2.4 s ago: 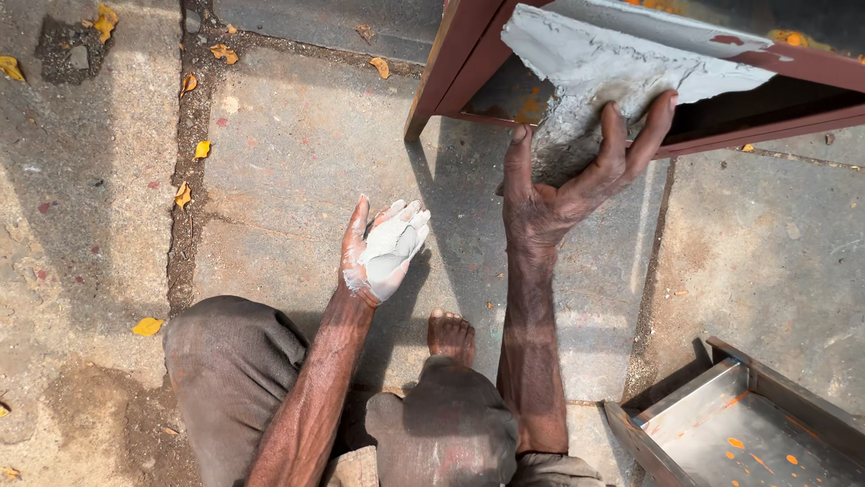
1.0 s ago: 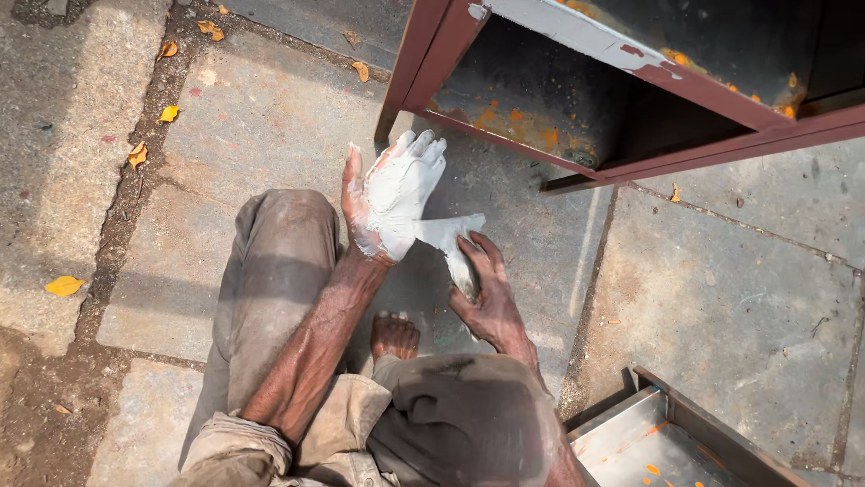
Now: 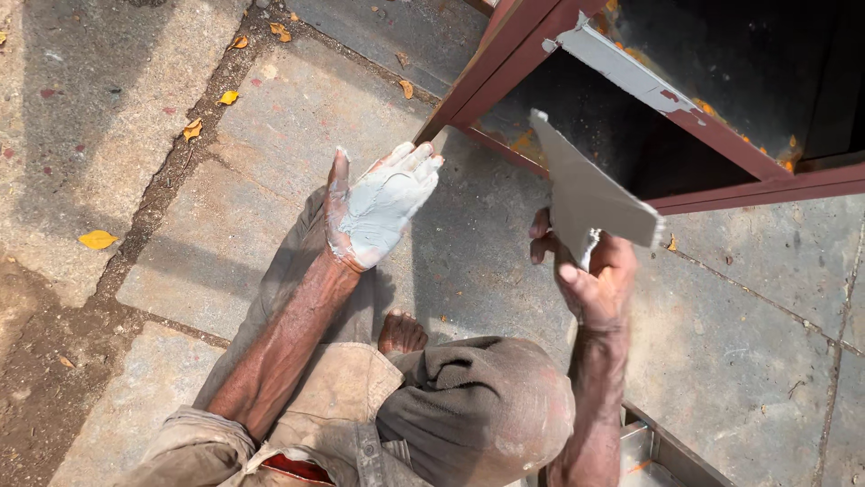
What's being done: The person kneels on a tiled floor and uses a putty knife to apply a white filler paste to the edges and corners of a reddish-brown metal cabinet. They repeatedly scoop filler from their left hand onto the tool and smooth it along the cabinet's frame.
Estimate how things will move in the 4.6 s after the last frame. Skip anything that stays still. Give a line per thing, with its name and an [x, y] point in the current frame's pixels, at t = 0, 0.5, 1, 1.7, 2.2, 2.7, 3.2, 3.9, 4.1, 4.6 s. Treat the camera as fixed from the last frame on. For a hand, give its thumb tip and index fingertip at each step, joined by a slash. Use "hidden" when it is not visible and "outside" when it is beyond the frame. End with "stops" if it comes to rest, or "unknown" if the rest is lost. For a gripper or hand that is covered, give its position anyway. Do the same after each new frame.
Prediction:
wide T-shaped putty knife: [585, 203] [500, 253] [582, 257] [594, 165] [650, 147] [608, 177] [641, 148] [567, 248] [542, 277] [499, 286]
lump of white filler paste: [383, 207] [473, 219] [425, 215] [399, 245] [397, 250] [396, 253] [398, 256] [423, 220] [446, 237] [477, 217]
left hand: [332, 154]/[413, 144] [488, 177]/[494, 194] [428, 163]/[450, 191] [397, 199]/[423, 222] [397, 205]/[420, 228] [396, 210]/[420, 232] [399, 214]/[421, 235] [411, 180]/[445, 192] [428, 182]/[484, 202] [484, 175]/[506, 189]
right hand: [562, 268]/[572, 195] [492, 310]/[507, 268] [561, 289]/[566, 253] [550, 177]/[605, 168] [586, 163]/[653, 165] [557, 185]/[618, 186] [577, 164]/[645, 167] [555, 277]/[555, 246] [553, 314]/[524, 275] [484, 307]/[516, 268]

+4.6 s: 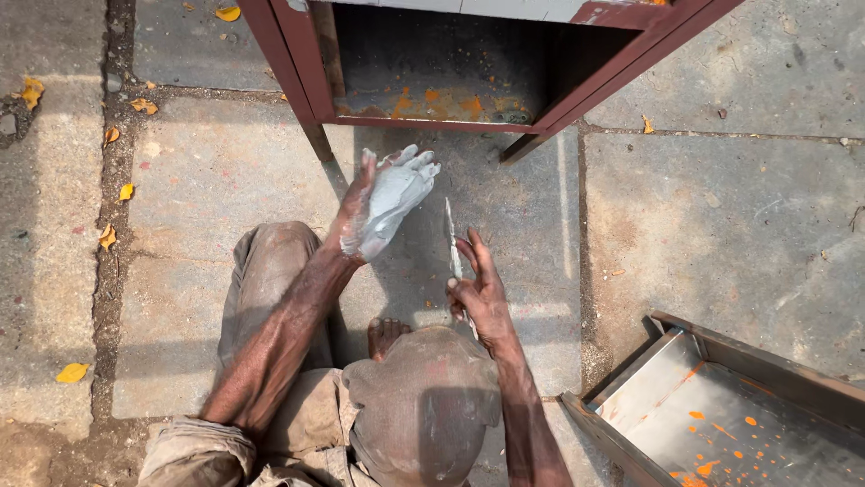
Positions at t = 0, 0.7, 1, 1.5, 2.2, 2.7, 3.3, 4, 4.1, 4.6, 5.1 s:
wide T-shaped putty knife: [454, 254] [581, 82] [579, 65] [588, 79] [578, 72] [561, 62] [537, 108] [411, 242] [429, 247] [329, 92] [591, 128]
lump of white filler paste: [392, 199] [358, 246] [348, 253] [356, 258] [356, 262] [361, 267] [367, 254] [369, 201] [351, 200] [320, 250] [358, 241]
left hand: [366, 156]/[415, 154] [337, 200]/[375, 212] [323, 211]/[364, 221] [332, 214]/[374, 223] [334, 222]/[370, 230] [340, 225]/[377, 234] [345, 208]/[379, 208] [309, 168]/[371, 142] [286, 171]/[354, 143] [272, 220]/[322, 204] [310, 203]/[363, 189]
right hand: [445, 283]/[466, 229] [534, 141]/[597, 106] [532, 104]/[590, 81] [531, 123]/[594, 100] [528, 102]/[587, 81] [512, 106]/[571, 78] [499, 148]/[554, 115] [412, 289]/[417, 236] [432, 286]/[438, 235] [370, 146]/[348, 95] [539, 174]/[596, 132]

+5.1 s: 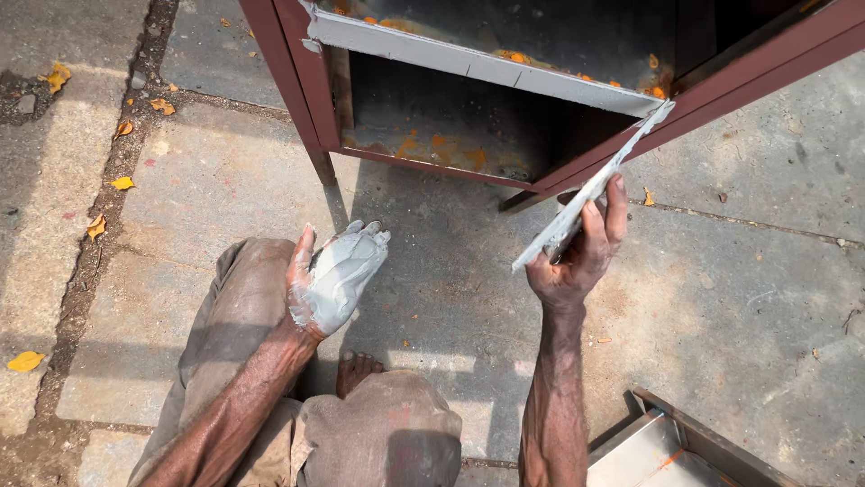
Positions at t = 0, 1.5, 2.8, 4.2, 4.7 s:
wide T-shaped putty knife: [584, 200] [337, 283] [332, 266] [387, 191] [373, 200]
lump of white filler paste: [343, 272] [328, 266] [277, 247] [206, 302] [224, 306]
left hand: [302, 227]/[357, 221] [228, 149]/[302, 123] [240, 215]/[293, 211] [164, 261]/[218, 256] [189, 268]/[235, 266]
right hand: [529, 235]/[587, 206] [409, 276]/[343, 288] [330, 320]/[341, 264] [357, 208]/[388, 193] [357, 190]/[391, 184]

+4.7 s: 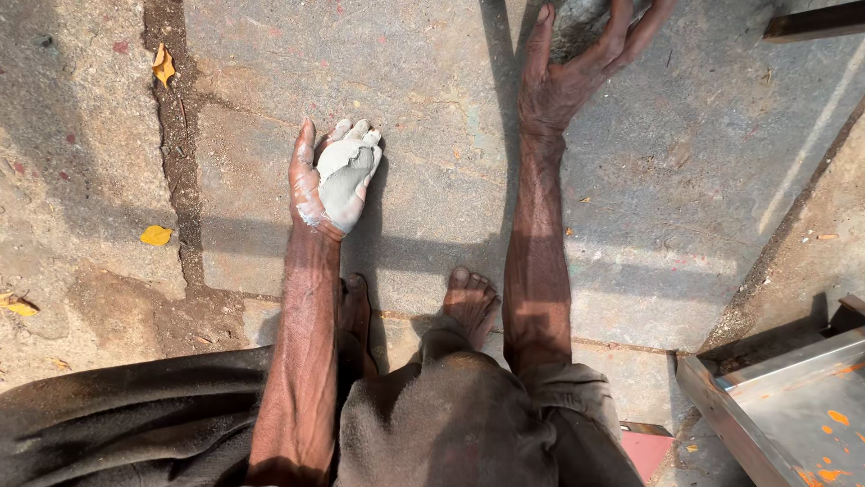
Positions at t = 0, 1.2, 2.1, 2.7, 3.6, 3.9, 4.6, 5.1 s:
wide T-shaped putty knife: [584, 19] outside outside [571, 182] [645, 155] [696, 22] stops
lump of white filler paste: [346, 173] [363, 182] [372, 181] [440, 163] [426, 134] [396, 171] [401, 191] [404, 193]
left hand: [299, 125]/[348, 116] [328, 128]/[368, 125] [337, 125]/[372, 123] [378, 111]/[465, 88] [379, 60]/[445, 61] [348, 113]/[408, 109] [360, 136]/[411, 136] [366, 138]/[415, 138]
right hand: outside [524, 14]/outside outside [562, 239]/[545, 178] [646, 202]/[648, 144] [620, 56]/[699, 50] [623, 55]/[697, 53] [644, 34]/[726, 26]

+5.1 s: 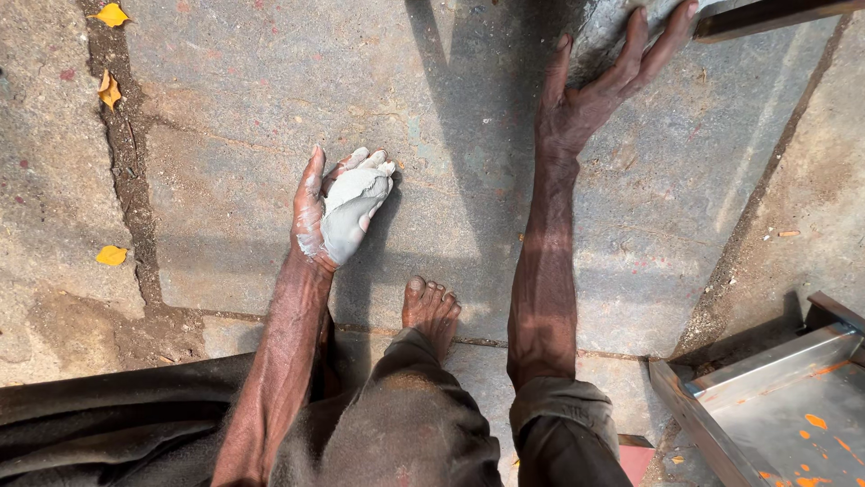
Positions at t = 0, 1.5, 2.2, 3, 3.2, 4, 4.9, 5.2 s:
wide T-shaped putty knife: [615, 24] [540, 4] [507, 185] [694, 30] [570, 32] [561, 197] [714, 53] [707, 48]
lump of white filler paste: [354, 204] [357, 209] [420, 170] [369, 163] [370, 162] [408, 156] [391, 177] [365, 194]
left hand: [310, 152]/[364, 150] [312, 158]/[364, 155] [353, 122]/[427, 96] [299, 130]/[363, 99] [298, 129]/[360, 98] [328, 96]/[445, 71] [359, 116]/[406, 123] [331, 137]/[379, 140]
right hand: [570, 39]/[639, 27] [498, 20]/[558, 8] [465, 269]/[488, 190] [683, 131]/[696, 64] [606, 98]/[582, 39] [573, 242]/[558, 197] [646, 101]/[729, 74] [661, 66]/[739, 52]

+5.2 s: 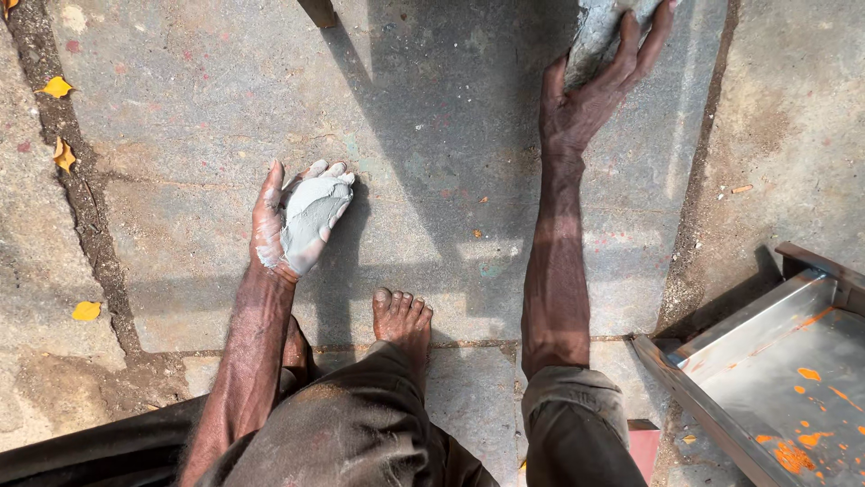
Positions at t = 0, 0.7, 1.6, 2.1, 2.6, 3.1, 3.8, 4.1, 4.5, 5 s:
wide T-shaped putty knife: [605, 24] [594, 25] [582, 14] outside [583, 6] [569, 9] [574, 85] [514, 186] [428, 200] [474, 194]
lump of white filler paste: [315, 214] [335, 221] [347, 226] [345, 227] [353, 224] [350, 226] [359, 190] [392, 187] [342, 152] [446, 160]
left hand: [270, 164]/[322, 162] [297, 173]/[345, 172] [314, 178]/[358, 178] [311, 178]/[354, 179] [320, 176]/[364, 177] [317, 178]/[361, 179] [320, 150]/[363, 141] [325, 134]/[404, 117] [232, 127]/[323, 65] [426, 87]/[478, 93]
right hand: [573, 49]/[629, 22] [541, 58]/[601, 38] [539, 53]/[592, 34] [524, 34]/[585, 6] [538, 59]/[594, 34] [538, 45]/[592, 20] [531, 124]/[588, 96] [525, 237]/[500, 192] [433, 251]/[430, 189] [504, 229]/[469, 194]

